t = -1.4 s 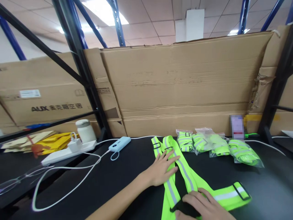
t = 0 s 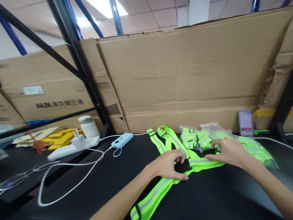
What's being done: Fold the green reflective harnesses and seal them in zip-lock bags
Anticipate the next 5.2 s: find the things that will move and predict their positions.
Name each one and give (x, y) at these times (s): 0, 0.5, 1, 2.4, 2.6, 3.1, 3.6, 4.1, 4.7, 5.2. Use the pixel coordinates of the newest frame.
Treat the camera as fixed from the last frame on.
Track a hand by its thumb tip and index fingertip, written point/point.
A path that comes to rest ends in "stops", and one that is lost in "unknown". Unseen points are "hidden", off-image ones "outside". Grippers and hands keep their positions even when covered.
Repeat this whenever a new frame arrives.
green reflective harness: (176, 162) (178, 163) (186, 158) (180, 164) (180, 165) (179, 161) (181, 164) (181, 166) (175, 166) (177, 168)
left hand: (188, 183)/(182, 165) (183, 179)/(178, 166) (191, 179)/(189, 170) unknown
right hand: (206, 154)/(215, 150) (214, 153)/(213, 152) (209, 137)/(209, 130) (191, 179)/(189, 180) (191, 182)/(189, 181) (191, 177)/(188, 182) (196, 168)/(191, 159) (194, 184)/(193, 169) (189, 186)/(184, 171) (193, 184)/(182, 168)

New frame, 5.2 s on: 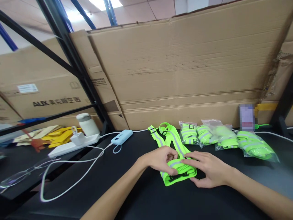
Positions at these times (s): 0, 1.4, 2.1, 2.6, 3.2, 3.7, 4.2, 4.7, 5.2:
green reflective harness: (176, 164) (176, 168) (174, 165) (177, 165) (181, 165) (176, 164) (179, 160) (182, 165) (185, 170)
left hand: (177, 175)/(171, 164) (177, 178)/(177, 170) (174, 171)/(180, 159) (175, 171)/(182, 165) (181, 164)/(178, 162) (179, 164)/(176, 162) (183, 157)/(175, 166) (182, 156)/(176, 145) (187, 158)/(187, 149)
right hand: (193, 178)/(182, 163) (187, 169)/(184, 155) (191, 177)/(182, 160) (189, 163)/(187, 160) (190, 157)/(189, 147) (189, 173)/(182, 160) (190, 157)/(187, 149) (188, 159)/(189, 157) (187, 163)/(191, 159)

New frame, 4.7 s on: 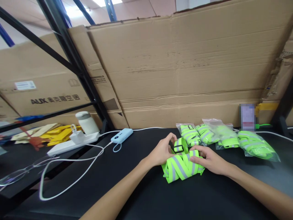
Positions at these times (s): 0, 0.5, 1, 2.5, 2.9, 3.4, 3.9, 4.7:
green reflective harness: (183, 164) (185, 169) (181, 168) (174, 179) (174, 179) (178, 170) (176, 168) (174, 169)
left hand: (183, 155)/(176, 144) (187, 158)/(187, 148) (187, 154)/(185, 146) (180, 148)/(177, 145) (168, 137)/(161, 139) (159, 176)/(165, 164) (162, 161)/(166, 153) (168, 150)/(165, 146)
right hand: (189, 158)/(190, 156) (188, 162)/(192, 158) (188, 170)/(184, 162) (186, 197)/(179, 171) (187, 199)/(179, 172) (185, 185)/(178, 162) (184, 186)/(176, 169) (186, 183)/(178, 167)

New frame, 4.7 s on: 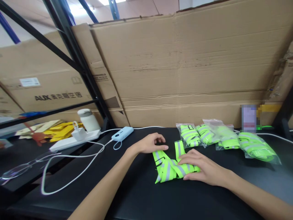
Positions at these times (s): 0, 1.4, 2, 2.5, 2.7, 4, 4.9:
green reflective harness: (173, 168) (175, 168) (181, 164) (184, 161) (184, 161) (187, 157) (182, 168)
left hand: (167, 150)/(164, 145) (185, 155)/(183, 153) (177, 152)/(186, 148) (175, 164)/(185, 153) (177, 166)/(184, 153) (185, 152)/(186, 153) (208, 133)/(209, 130)
right hand: (184, 182)/(177, 166) (181, 175)/(178, 162) (183, 160)/(189, 164) (183, 160)/(187, 157) (183, 161)/(188, 156) (190, 157)/(184, 144) (186, 172)/(184, 162)

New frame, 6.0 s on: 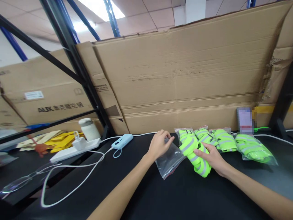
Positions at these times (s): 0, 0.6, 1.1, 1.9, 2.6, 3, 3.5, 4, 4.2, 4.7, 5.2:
clear zip-lock bag: (169, 160) (171, 134) (170, 138) (175, 133) (176, 132) (177, 131) (174, 128) (177, 123) (177, 122) (177, 125) (180, 127)
left hand: (173, 138)/(171, 140) (175, 140)/(177, 138) (181, 146)/(186, 146) (179, 143)/(180, 140) (179, 145)/(183, 139) (177, 146)/(187, 138) (181, 149)/(193, 141) (184, 147)/(192, 141) (183, 144)/(188, 140) (184, 147)/(186, 139) (187, 147)/(192, 138)
right hand: (194, 150)/(191, 147) (194, 150)/(191, 146) (191, 156)/(189, 153) (191, 156)/(189, 154) (191, 157)/(189, 155) (191, 155)/(192, 156) (193, 148)/(194, 149) (195, 144)/(194, 144) (197, 143)/(195, 141) (194, 145)/(195, 142) (194, 149)/(202, 149)

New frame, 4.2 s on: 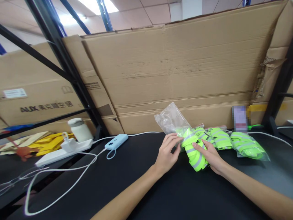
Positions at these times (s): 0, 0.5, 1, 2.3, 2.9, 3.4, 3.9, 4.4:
green reflective harness: (194, 151) (192, 151) (194, 151) (193, 149) (195, 146) (186, 143) stops
clear zip-lock bag: (173, 122) (173, 125) (176, 126) (186, 131) (194, 138) (185, 140) stops
left hand: (179, 144)/(185, 140) (180, 146)/(183, 138) (183, 147)/(188, 137) (190, 153)/(195, 145) (205, 176)/(196, 138) (191, 154)/(189, 139) (192, 156)/(190, 141) (191, 154)/(189, 139)
right hand: (193, 143)/(191, 141) (191, 144)/(191, 141) (191, 148)/(198, 148) (193, 145)/(201, 142) (196, 139)/(201, 133) (199, 135)/(196, 129) (230, 125)/(238, 130) (210, 130)/(212, 128)

